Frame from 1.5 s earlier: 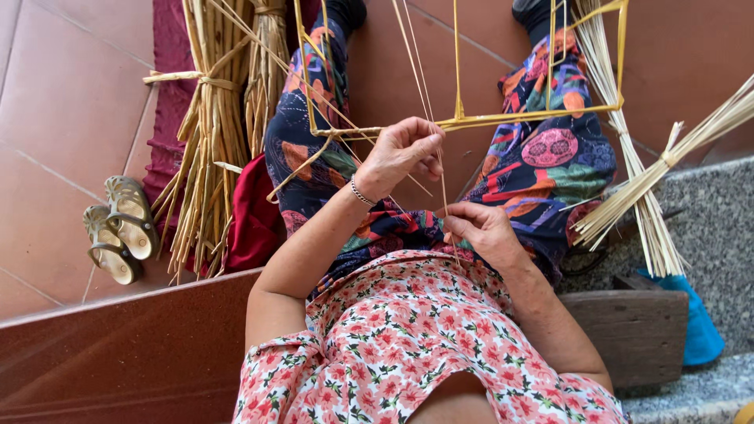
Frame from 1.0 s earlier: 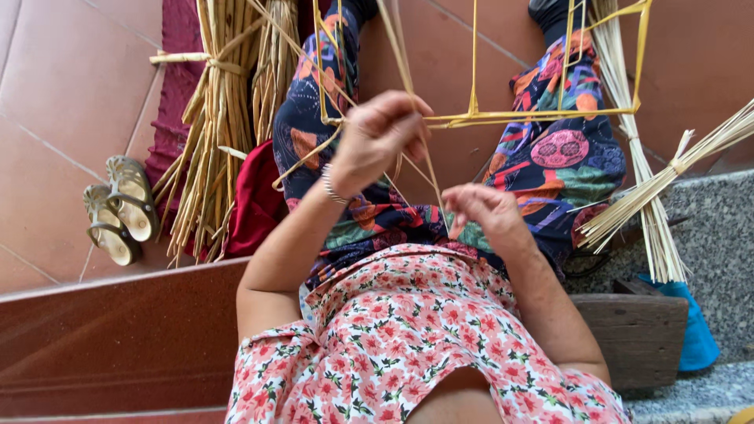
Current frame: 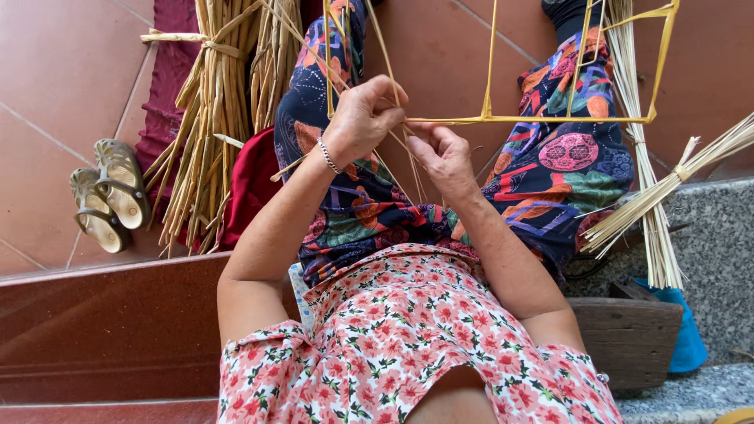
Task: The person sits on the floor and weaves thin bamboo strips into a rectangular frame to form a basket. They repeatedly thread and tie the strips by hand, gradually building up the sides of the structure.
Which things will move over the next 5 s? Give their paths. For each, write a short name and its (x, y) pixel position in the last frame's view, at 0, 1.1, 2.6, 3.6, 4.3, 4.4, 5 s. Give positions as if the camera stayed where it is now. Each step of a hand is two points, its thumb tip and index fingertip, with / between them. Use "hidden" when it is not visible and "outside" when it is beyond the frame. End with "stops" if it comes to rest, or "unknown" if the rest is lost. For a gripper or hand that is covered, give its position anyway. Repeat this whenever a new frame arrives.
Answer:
thin bamboo strip: (386, 65) (393, 95) (376, 73) (399, 61) (424, 56) (437, 55) (386, 53)
short tan binding fibre: (406, 130) (423, 93) (405, 134) (423, 137) (434, 105) (443, 109) (414, 121)
left hand: (402, 108)/(401, 101) (406, 115)/(404, 102) (396, 132)/(411, 108) (408, 129)/(409, 124) (410, 131)/(415, 114) (409, 130)/(416, 120) (411, 131)/(411, 95)
right hand: (414, 139)/(409, 129) (440, 87)/(444, 79) (405, 151)/(403, 149) (440, 113)/(451, 111) (441, 87)/(458, 82) (448, 90)/(463, 87) (427, 122)/(439, 122)

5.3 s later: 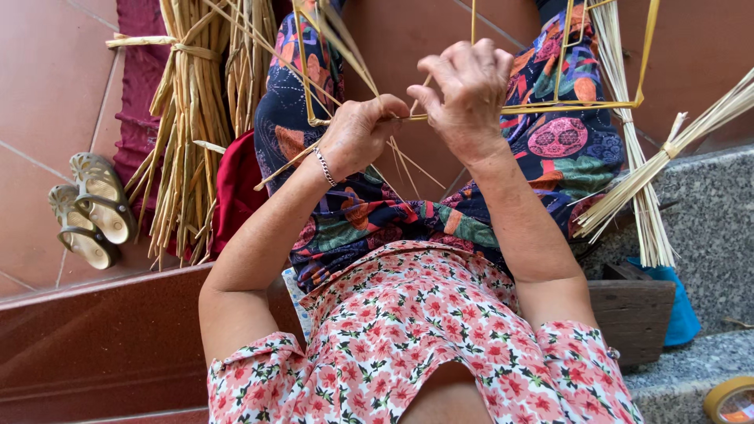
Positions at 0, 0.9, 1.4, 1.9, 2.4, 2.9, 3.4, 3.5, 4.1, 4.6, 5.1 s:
yellow rectangular basket frame: (474, 68) (466, 73) (482, 70) (466, 52) (470, 47) (471, 47) (497, 53) (501, 52) (501, 52) (477, 55) (467, 62)
thin bamboo strip: (351, 53) (370, 63) stops
thin bamboo strip: hidden hidden hidden hidden hidden hidden (568, 191) (554, 186) (499, 160) (259, 32) (367, 32)
short tan binding fibre: (422, 92) (399, 129) (413, 130) (417, 109) (421, 84) (421, 84) (421, 84) (421, 84) (421, 84) (421, 84) (412, 114)
left hand: (397, 126)/(403, 111) (384, 115)/(384, 88) (359, 105)/(360, 95) (386, 109)/(397, 102) (387, 104)/(391, 102) (386, 106)/(390, 104) (421, 124)/(423, 117) (446, 163)/(447, 156) (421, 198)/(428, 198) (331, 76)/(316, 58) (379, 44)/(382, 37)
right hand: (416, 85)/(429, 73) (394, 143)/(399, 141) (407, 145)/(406, 139) (483, 156)/(487, 154) (584, 202)/(588, 196) (585, 195)/(588, 197) (415, 254)/(409, 237) (392, 258)/(386, 242) (443, 259)/(446, 252) (424, 138)/(428, 104) (404, 126)/(405, 121)

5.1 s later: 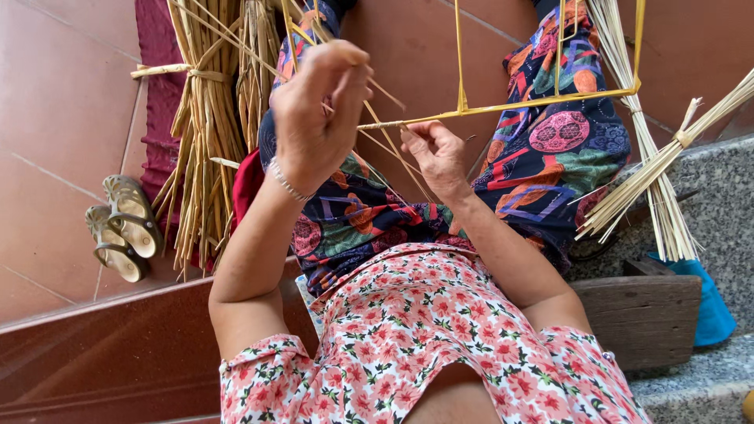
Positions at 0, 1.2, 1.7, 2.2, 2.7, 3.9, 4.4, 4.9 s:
yellow rectangular basket frame: (459, 68) (461, 67) (466, 80) (465, 82) (429, 51) (343, 14) outside (452, 26)
thin bamboo strip: (342, 57) (391, 54) (389, 71) (383, 72) (267, 53) hidden hidden hidden
dried tan binding fibre: outside outside outside outside outside outside outside (599, 157)
short tan binding fibre: (404, 127) (415, 77) (391, 119) (404, 139) hidden hidden hidden hidden
left hand: (355, 66)/(357, 59) (398, 119)/(406, 104) (402, 124)/(404, 116) (397, 118)/(407, 105) (369, 117)/(374, 100) (302, 128)/(305, 125) (284, 118)/(283, 115) (398, 88)/(394, 95)
right hand: (404, 136)/(405, 131) (434, 119)/(438, 117) (398, 148)/(409, 141) (403, 149)/(401, 146) (387, 137)/(388, 124) unknown

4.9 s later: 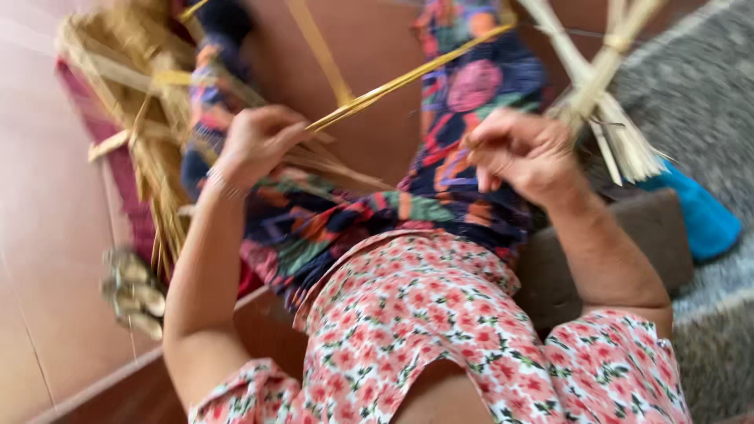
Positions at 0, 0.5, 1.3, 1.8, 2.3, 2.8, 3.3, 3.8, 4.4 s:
yellow rectangular basket frame: (324, 59) (346, 69) (344, 77) (336, 64) (350, 85) (347, 79) (346, 80) (342, 75) (335, 66)
dried tan binding fibre: (483, 147) (401, 198) (416, 181) (518, 135) (402, 224) (358, 228) (333, 208) (327, 130) (245, 88)
left hand: (303, 131)/(305, 136) (323, 134)/(325, 129) (314, 111)/(320, 126) (313, 110)/(316, 131) (321, 129)/(326, 138) (323, 128)/(321, 130) (323, 128)/(319, 129) (316, 132)/(321, 121) (317, 130)/(318, 122)
right hand: (476, 153)/(475, 146) (359, 134)/(365, 119) (516, 217)/(511, 208) (691, 196)/(670, 198) (390, 203)/(388, 206) (340, 182)/(343, 184) (326, 162)/(326, 165) (342, 123)/(352, 119) (284, 75)/(289, 70)

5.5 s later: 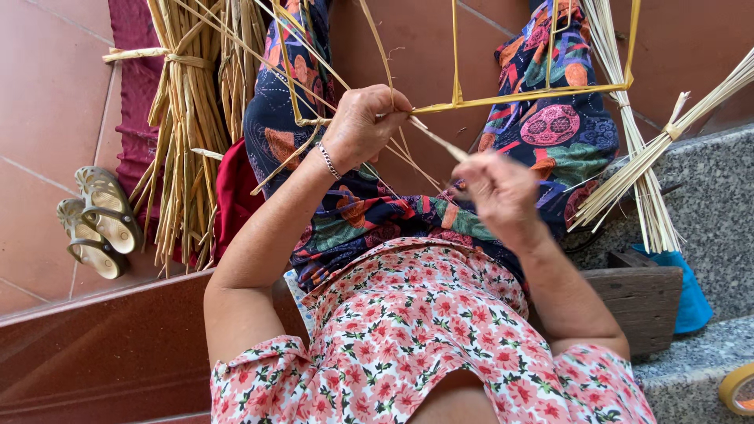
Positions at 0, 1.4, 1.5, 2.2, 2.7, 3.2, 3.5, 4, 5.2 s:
yellow rectangular basket frame: (456, 65) (468, 69) (471, 62) (441, 47) (449, 45) (480, 60) stops
flat bamboo strip: hidden hidden hidden hidden hidden (569, 182) (523, 190) (518, 166) (504, 153)
very thin pale bamboo strip: hidden hidden hidden hidden hidden hidden hidden (531, 170) (612, 208)
dried tan binding fibre: (448, 145) (436, 99) (445, 100) (446, 146) stops
tied bundle of pale bamboo strips: (672, 132) (672, 132) (672, 132) (672, 132) (702, 118) (668, 151) stops
left hand: (404, 115)/(408, 110) (384, 112)/(378, 101) (409, 123)/(411, 116) (395, 115)/(396, 109) (401, 114)/(401, 106) (476, 208)/(471, 206) (399, 211)/(405, 203) (389, 226)/(396, 200) (389, 162)/(395, 157)
right hand: (459, 168)/(458, 171) (429, 150)/(442, 148) (428, 152)/(440, 151) (649, 174)/(648, 178) (558, 219)/(553, 226) (410, 234)/(414, 240) (525, 193)/(511, 187) (459, 186)/(452, 171) (601, 147)/(621, 126)

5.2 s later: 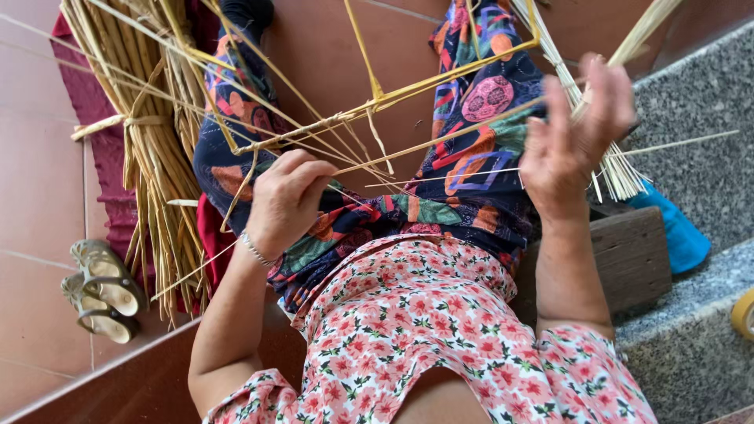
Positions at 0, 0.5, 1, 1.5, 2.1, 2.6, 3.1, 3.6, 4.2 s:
yellow rectangular basket frame: (365, 59) (365, 59) (365, 59) (377, 64) (381, 69) (380, 72) (384, 84) (385, 80) (379, 77)
flat bamboo strip: (436, 141) (269, 97) (147, 215) (325, 63) (315, 73) (318, 74) (332, 94) (327, 85) (319, 86)
dried tan binding fibre: (379, 141) (379, 141) (381, 130) (370, 155) (345, 75) (321, 50) (338, 84) (301, 75) hidden
left hand: (327, 175)/(330, 169) (343, 198)/(323, 166) (176, 202)/(172, 183) (338, 87)/(335, 79) (356, 114)/(344, 100) (355, 117)/(355, 109) (350, 119)/(352, 116) (350, 126)/(357, 118) (352, 124)/(353, 102)
right hand: (529, 115)/(543, 91) (422, 164)/(408, 161) (382, 148)/(388, 134) (387, 184)/(387, 179) (344, 53)/(351, 39) (372, 146)/(371, 133) (367, 139)/(362, 136) (363, 149)/(367, 142) (372, 150)/(373, 150)

